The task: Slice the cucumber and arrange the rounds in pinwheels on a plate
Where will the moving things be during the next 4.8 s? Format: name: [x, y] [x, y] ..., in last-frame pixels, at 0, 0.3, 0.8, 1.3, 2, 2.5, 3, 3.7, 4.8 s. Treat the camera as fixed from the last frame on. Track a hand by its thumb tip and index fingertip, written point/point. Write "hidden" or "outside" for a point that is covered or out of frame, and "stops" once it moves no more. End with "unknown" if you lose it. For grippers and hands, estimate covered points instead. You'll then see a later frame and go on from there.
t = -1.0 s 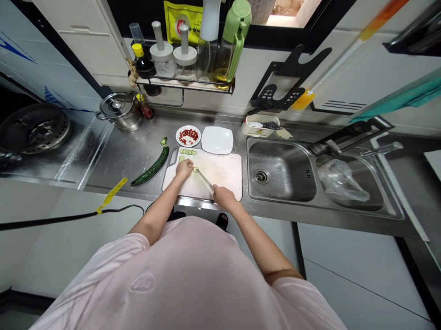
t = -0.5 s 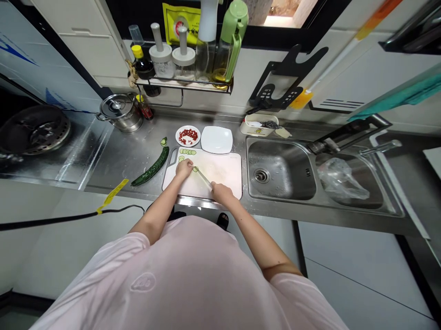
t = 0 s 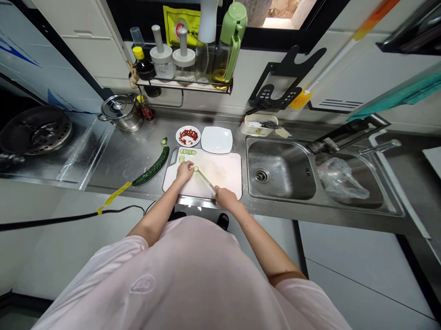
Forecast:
kitchen knife with black handle: [207, 182] [209, 183] [225, 178] [234, 176] [230, 175] stops
cucumber slice: [196, 169] [196, 169] [196, 169] [197, 169] [180, 162] [182, 163] hidden hidden [181, 162]
cucumber slice: [194, 152] [194, 152] [194, 152] [194, 152] [194, 152] [194, 152] [194, 152] [194, 152] [199, 163]
left hand: [192, 169]/[193, 165] [194, 170]/[195, 166] [195, 170]/[195, 167] [195, 169]/[195, 169] [179, 162]/[181, 161] [180, 162]/[181, 161] [192, 155]/[192, 151] [192, 154]/[193, 152] [196, 163]/[198, 161]
right hand: [219, 195]/[216, 193] [217, 196]/[217, 195] [228, 192]/[233, 183] [233, 189]/[235, 192] stops

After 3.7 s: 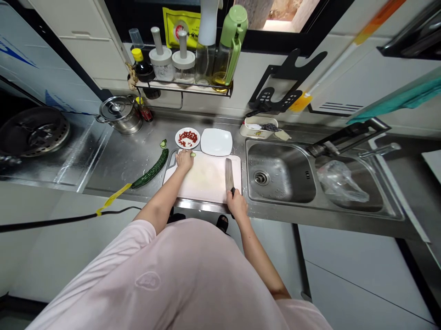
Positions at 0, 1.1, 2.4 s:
kitchen knife with black handle: [229, 178] [230, 178] [211, 185]
cucumber slice: [193, 154] [198, 165] [198, 170]
left hand: [192, 156]/[192, 154] [196, 166]/[197, 163] [193, 169]/[195, 166]
right hand: [229, 192]/[232, 194] [230, 191]/[232, 193] [218, 199]/[221, 199]

